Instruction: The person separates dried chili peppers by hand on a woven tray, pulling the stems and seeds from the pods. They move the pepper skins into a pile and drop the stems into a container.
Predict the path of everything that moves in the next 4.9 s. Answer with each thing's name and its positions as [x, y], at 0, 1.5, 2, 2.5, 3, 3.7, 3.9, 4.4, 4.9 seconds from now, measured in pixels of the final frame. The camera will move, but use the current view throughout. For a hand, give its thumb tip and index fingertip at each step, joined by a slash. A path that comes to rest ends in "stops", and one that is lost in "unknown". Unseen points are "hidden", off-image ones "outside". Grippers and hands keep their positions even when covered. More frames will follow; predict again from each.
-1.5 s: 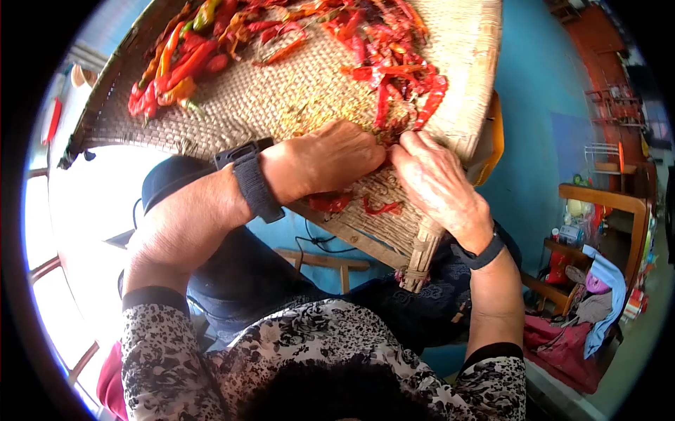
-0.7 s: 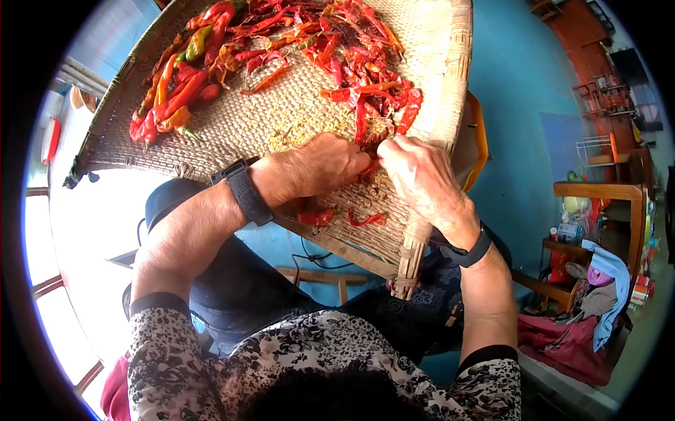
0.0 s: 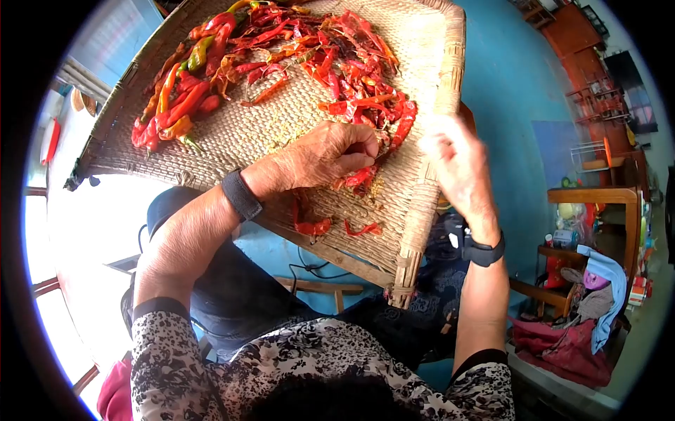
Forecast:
dried red chili pepper: [362, 175] [371, 177] [373, 175] [380, 168] [379, 173] [381, 176] [384, 176] [380, 177] [377, 178]
left hand: [369, 160]/[365, 155] [369, 165]/[375, 161] [369, 164]/[376, 152] [359, 183]/[365, 174] [355, 176]/[363, 169] [363, 183]/[363, 177] [364, 186]/[367, 178] [360, 188]/[377, 171] [365, 184]/[367, 171]
right hand: [420, 139]/[428, 119] [390, 165]/[393, 160] [415, 141]/[420, 139] [412, 148]/[412, 148] [398, 171]/[396, 164] [397, 170]/[395, 165] [397, 173]/[394, 166] [392, 173]/[390, 163] [390, 173]/[390, 172]

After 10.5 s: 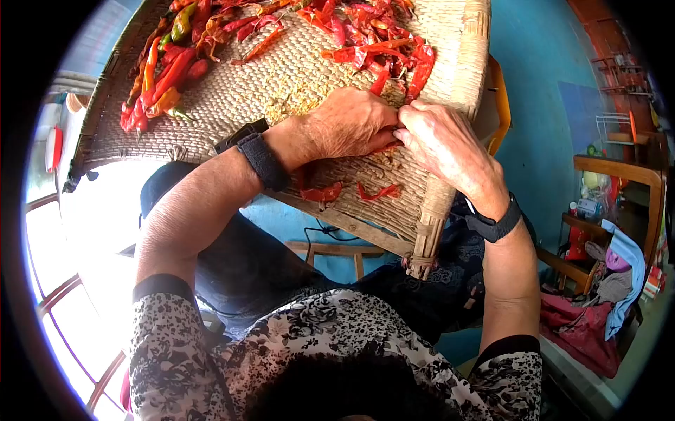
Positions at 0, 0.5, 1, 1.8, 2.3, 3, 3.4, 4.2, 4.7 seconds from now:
right hand: [400, 130]/[416, 127] [404, 129]/[416, 125] [409, 138]/[402, 115] [408, 134]/[404, 117] [403, 130]/[413, 125] [405, 134]/[404, 114] [404, 129]/[414, 123] [411, 136]/[403, 111] [405, 129]/[414, 122]

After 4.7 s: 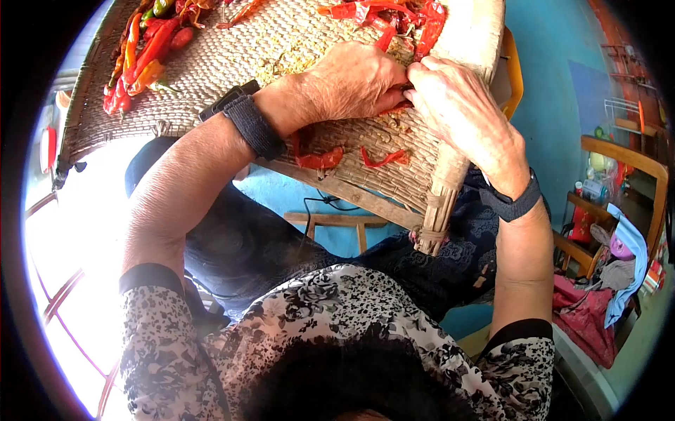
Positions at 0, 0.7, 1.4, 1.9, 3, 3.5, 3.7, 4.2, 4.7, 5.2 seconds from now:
right hand: [414, 90]/[424, 82] [427, 101]/[412, 72] [415, 91]/[422, 78] [416, 93]/[424, 81] [416, 93]/[419, 76] [433, 104]/[424, 79] [419, 95]/[420, 71] [419, 92]/[423, 74] [417, 94]/[420, 75] [418, 98]/[419, 79]

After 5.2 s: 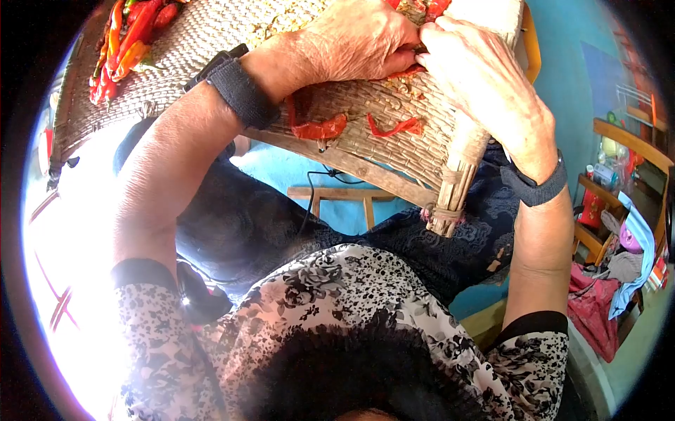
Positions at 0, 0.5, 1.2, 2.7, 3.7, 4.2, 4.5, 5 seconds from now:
left hand: [418, 62]/[407, 46] [412, 57]/[397, 44] [415, 55]/[401, 45] [414, 61]/[402, 45] [412, 61]/[393, 46] [410, 55]/[394, 44] [411, 54]/[400, 46] [408, 59]/[391, 49]

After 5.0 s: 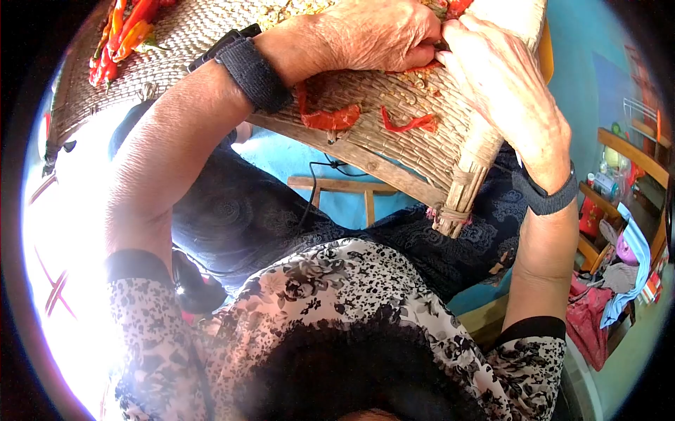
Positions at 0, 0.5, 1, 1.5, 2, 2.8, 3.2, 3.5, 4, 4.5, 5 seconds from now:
right hand: [453, 60]/[451, 31] [451, 56]/[448, 26] [451, 54]/[454, 32] [449, 50]/[454, 37] [450, 52]/[456, 41] [450, 51]/[453, 37] [457, 49]/[461, 42] [459, 50]/[464, 47] [459, 45]/[466, 46] [455, 54]/[470, 55] [444, 46]/[455, 47]

